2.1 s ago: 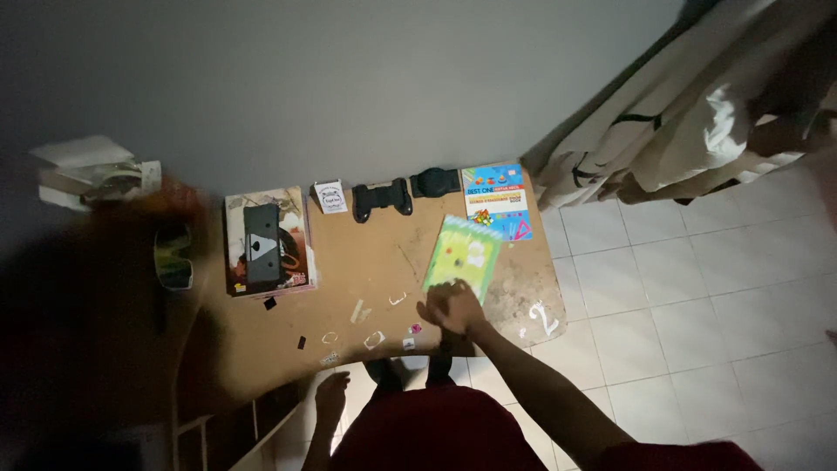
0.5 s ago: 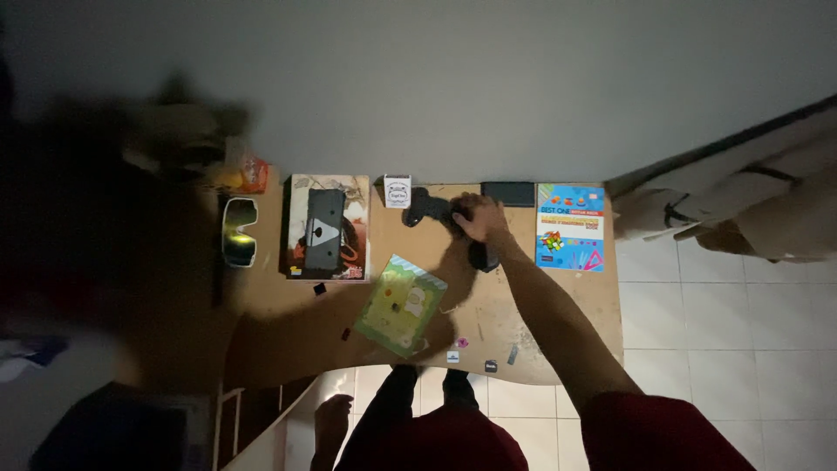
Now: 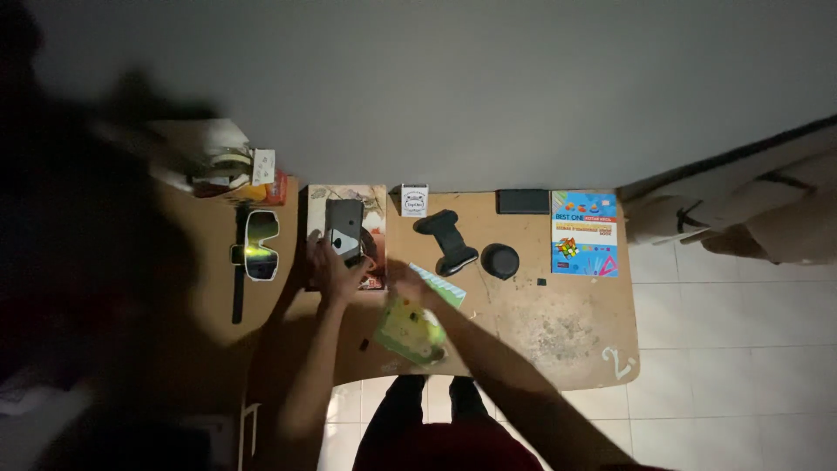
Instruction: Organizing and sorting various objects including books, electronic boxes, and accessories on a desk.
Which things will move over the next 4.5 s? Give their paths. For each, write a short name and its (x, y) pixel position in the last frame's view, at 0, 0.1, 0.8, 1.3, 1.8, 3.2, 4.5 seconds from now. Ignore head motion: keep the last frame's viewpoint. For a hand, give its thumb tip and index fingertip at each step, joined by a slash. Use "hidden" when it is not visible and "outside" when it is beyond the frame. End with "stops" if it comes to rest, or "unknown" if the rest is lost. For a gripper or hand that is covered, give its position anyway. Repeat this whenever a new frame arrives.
flat dark gray case: (344, 235) (345, 236) (440, 271) (478, 249) stops
brown illustrated book: (348, 237) (348, 237) (344, 243) (403, 270) (437, 277) stops
small white box: (415, 200) (415, 200) (415, 200) (415, 200) (412, 194) (532, 322) (532, 322)
yellow Campus notebook pack: hidden hidden (336, 232) (336, 232) (346, 234) (392, 254) (545, 256)
left hand: (369, 258)/(323, 234) (369, 257)/(322, 237) (341, 275)/(306, 264) (380, 307)/(379, 303) (346, 273)/(310, 265) (404, 311)/(399, 295) (324, 273)/(315, 276)
right hand: (393, 282)/(379, 269) (370, 281)/(369, 271) (444, 275)/(443, 265) (439, 280)/(446, 278) (431, 193)/(431, 193) (435, 263)/(435, 268) (558, 310)/(553, 304)

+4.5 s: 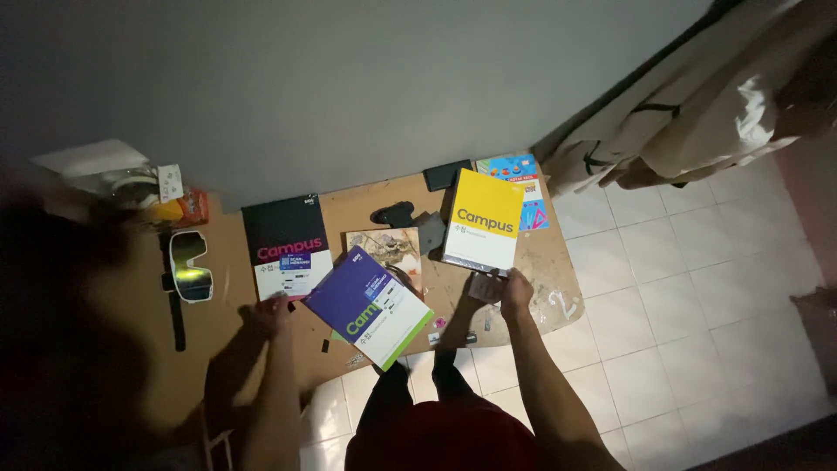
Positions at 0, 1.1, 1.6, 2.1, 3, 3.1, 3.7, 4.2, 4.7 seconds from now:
purple Campus notebook pack: (369, 307) (365, 312) (369, 317) (359, 317) (352, 334) stops
black and pink Campus notebook pack: (288, 247) (260, 259) (271, 272) (302, 272) stops
white mirrored sunglasses: (191, 266) (191, 266) (191, 266) (191, 266) (453, 273) (464, 287) (459, 332) stops
black strap smartwatch: (170, 281) (170, 281) (170, 281) (170, 281) (170, 281) (170, 279) (308, 251) (403, 215) (403, 215)
left hand: (276, 288)/(268, 294) (242, 303)/(252, 297) (269, 300)/(297, 298) (304, 290)/(305, 288) (187, 275)/(137, 275) (187, 273)/(141, 273) (321, 255)/(319, 254) (302, 231)/(286, 223) (98, 192)/(95, 191)
right hand: (509, 270)/(503, 266) (414, 328)/(425, 308) (425, 322)/(435, 307) (425, 303)/(425, 298) (411, 249)/(408, 241) (406, 258)/(402, 256) (406, 290)/(401, 293) (426, 281)/(418, 283) (409, 291)/(404, 294)

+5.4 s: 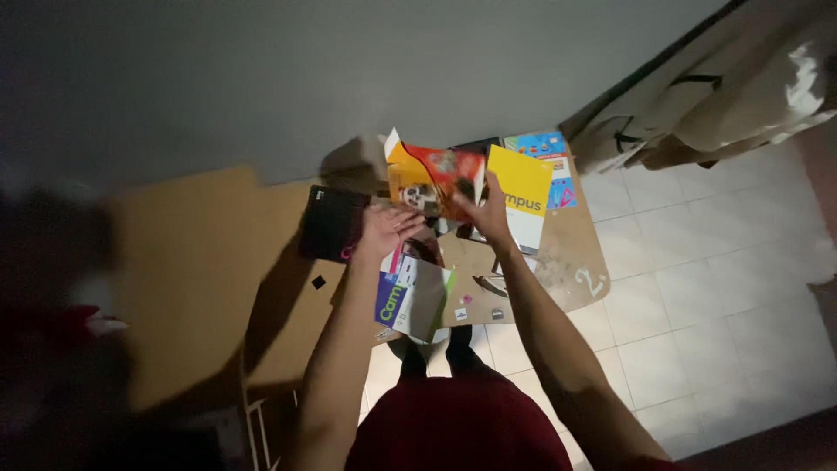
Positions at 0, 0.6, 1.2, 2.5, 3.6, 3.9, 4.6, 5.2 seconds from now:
orange panda carton: (433, 178) (428, 125) (436, 123) (377, 164) (299, 206) (298, 218) (397, 263) (308, 221)
clear plastic bag: hidden hidden hidden hidden (400, 179) (408, 154) stops
white plastic bag: hidden hidden hidden hidden (449, 168) (470, 186) (461, 153) (461, 153)
left hand: (380, 203)/(403, 206) (379, 219)/(372, 204) (417, 157)/(383, 102) (314, 160)/(348, 147) (262, 224)/(284, 221) (247, 244)/(278, 239) (345, 255)/(364, 250) (322, 280)/(310, 273)
right hand: (452, 200)/(467, 173) (425, 145)/(433, 93) (427, 150)/(433, 85) (480, 142)/(476, 144) (437, 191)/(451, 161) (472, 185)/(484, 171) (430, 256)/(426, 243) (412, 190)/(417, 170)

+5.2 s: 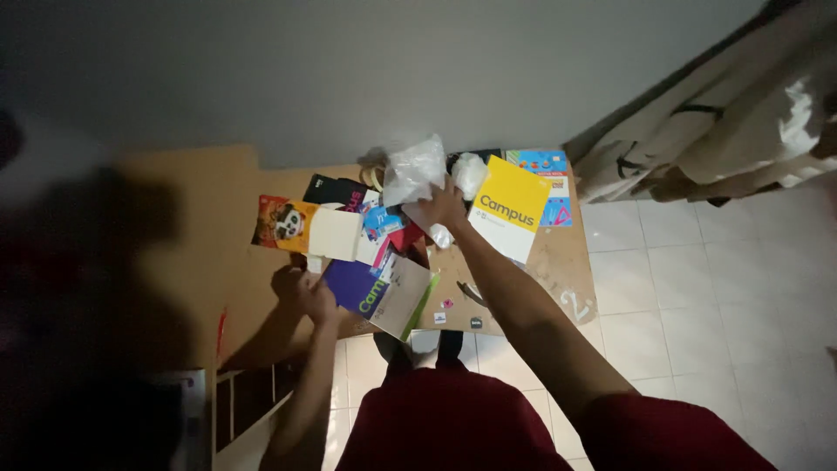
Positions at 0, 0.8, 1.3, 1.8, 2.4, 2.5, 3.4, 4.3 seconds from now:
clear plastic bag: (416, 170) (352, 206) (347, 183) stops
white plastic bag: (468, 174) (468, 174) (471, 177) (449, 225) (438, 249) (433, 259) (433, 264) (488, 176)
left hand: (320, 277)/(309, 269) (336, 207)/(345, 208) (361, 275)/(361, 273) (440, 238)/(429, 225) (426, 266)/(430, 258) (415, 263)/(423, 255) (396, 255)/(400, 246) (364, 237)/(356, 226)
right hand: (419, 201)/(427, 182) (469, 199)/(466, 193) (466, 197)/(484, 180) (455, 234)/(462, 238) (454, 268)/(466, 271) (452, 267)/(466, 268) (478, 251)/(482, 249) (554, 201)/(563, 197)

